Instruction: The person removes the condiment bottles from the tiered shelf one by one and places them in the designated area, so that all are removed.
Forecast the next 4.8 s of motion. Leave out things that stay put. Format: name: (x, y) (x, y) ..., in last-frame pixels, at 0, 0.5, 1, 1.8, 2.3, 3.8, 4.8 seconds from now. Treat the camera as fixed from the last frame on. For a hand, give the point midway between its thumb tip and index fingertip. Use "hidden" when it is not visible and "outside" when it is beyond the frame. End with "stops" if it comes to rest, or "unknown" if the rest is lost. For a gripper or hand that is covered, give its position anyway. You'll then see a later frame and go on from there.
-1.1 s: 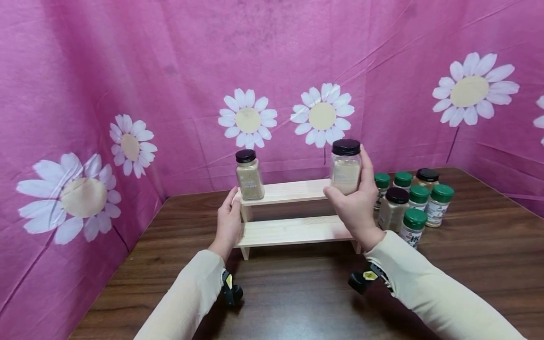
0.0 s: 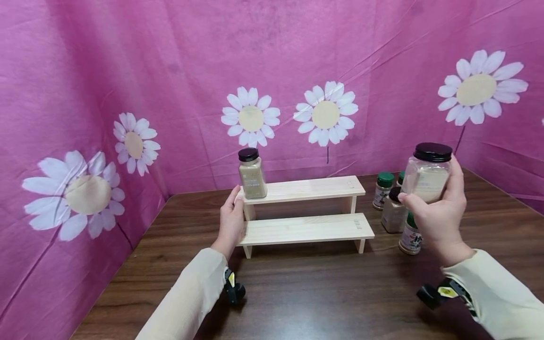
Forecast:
black-lidded jar of off-white powder: (427, 176) (455, 184) (477, 193) (461, 214) (449, 223) (445, 225) (445, 225)
right hand: (432, 174) (455, 183) (471, 194) (461, 219) (455, 227) (449, 182) (341, 156)

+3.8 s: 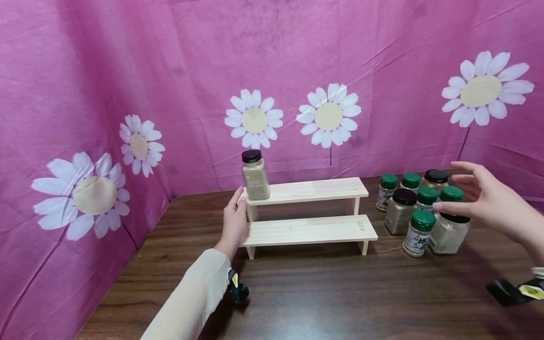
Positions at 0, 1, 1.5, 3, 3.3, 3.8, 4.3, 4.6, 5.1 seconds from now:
black-lidded jar of tan powder: (255, 176) (255, 176) (255, 176) (254, 174) (254, 174) (256, 175) (262, 171) (276, 168) (316, 162)
right hand: (453, 183) (344, 157) (299, 163) (260, 178) (261, 177) (261, 179) (267, 175) (281, 172) (319, 166)

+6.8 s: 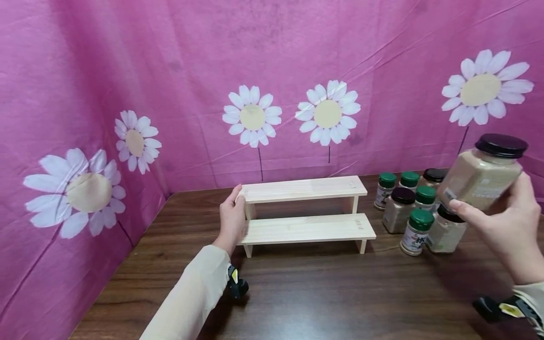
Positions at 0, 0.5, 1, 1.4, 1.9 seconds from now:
black-lidded jar of tan powder: (482, 177) (497, 194) (509, 207) (495, 212) (486, 219)

